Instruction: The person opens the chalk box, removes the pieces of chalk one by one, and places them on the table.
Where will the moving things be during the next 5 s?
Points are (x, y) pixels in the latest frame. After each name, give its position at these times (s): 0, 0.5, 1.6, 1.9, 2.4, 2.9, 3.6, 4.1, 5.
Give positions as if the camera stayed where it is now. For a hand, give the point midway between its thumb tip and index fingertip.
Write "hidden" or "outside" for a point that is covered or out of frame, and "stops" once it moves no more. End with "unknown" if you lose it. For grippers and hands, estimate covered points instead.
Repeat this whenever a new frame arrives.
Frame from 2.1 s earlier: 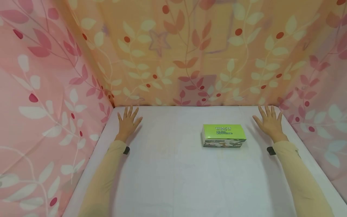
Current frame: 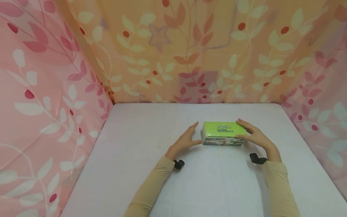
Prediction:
left hand: (200, 132) (208, 133) stops
right hand: (237, 129) (237, 130) (238, 129) (238, 128) (239, 124) (241, 116) (245, 113) (243, 120) (240, 117)

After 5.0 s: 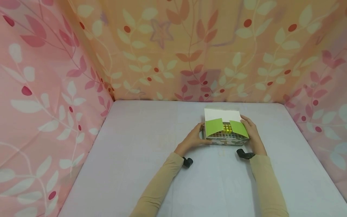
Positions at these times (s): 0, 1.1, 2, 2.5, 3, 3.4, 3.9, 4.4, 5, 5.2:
left hand: (209, 132) (210, 131) (208, 132) (205, 134) (205, 136) (204, 135) (192, 126) (194, 120) (217, 128) (223, 128)
right hand: (242, 117) (244, 124) (252, 131) (250, 137) (250, 137) (255, 135) (269, 121) (239, 122) (235, 123) (236, 123)

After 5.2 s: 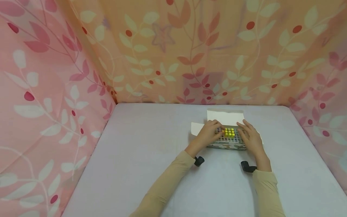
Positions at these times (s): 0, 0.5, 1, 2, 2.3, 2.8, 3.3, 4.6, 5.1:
yellow chalk stick: hidden hidden hidden hidden (230, 129) (229, 126) (217, 127) (190, 137) (183, 145)
left hand: (225, 132) (232, 128) (233, 129) (234, 127) (232, 125) (229, 121) (217, 122) (187, 128) (183, 137)

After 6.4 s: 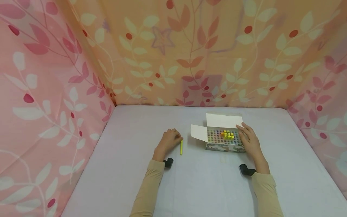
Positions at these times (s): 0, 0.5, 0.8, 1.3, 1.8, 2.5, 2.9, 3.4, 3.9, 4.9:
left hand: (181, 139) (181, 139) (183, 138) (187, 128) (201, 127) (219, 135) (226, 135) (232, 134) stops

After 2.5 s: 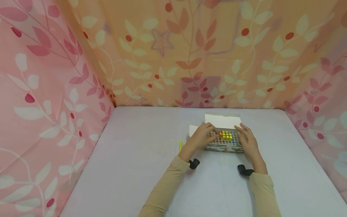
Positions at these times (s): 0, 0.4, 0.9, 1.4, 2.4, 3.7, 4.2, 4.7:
yellow chalk stick: hidden hidden hidden hidden hidden (228, 132) (219, 131) (207, 132)
left hand: (218, 136) (224, 136) (230, 134) (232, 134) (233, 135) (229, 126) (219, 126) (208, 127)

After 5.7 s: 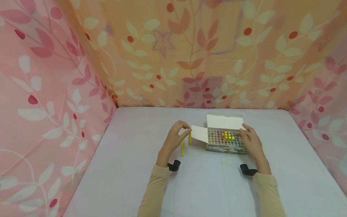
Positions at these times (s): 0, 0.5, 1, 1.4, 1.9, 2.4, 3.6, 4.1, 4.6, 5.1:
yellow chalk stick: (190, 137) (184, 143) (180, 148) stops
left hand: (190, 131) (184, 135) (180, 139) stops

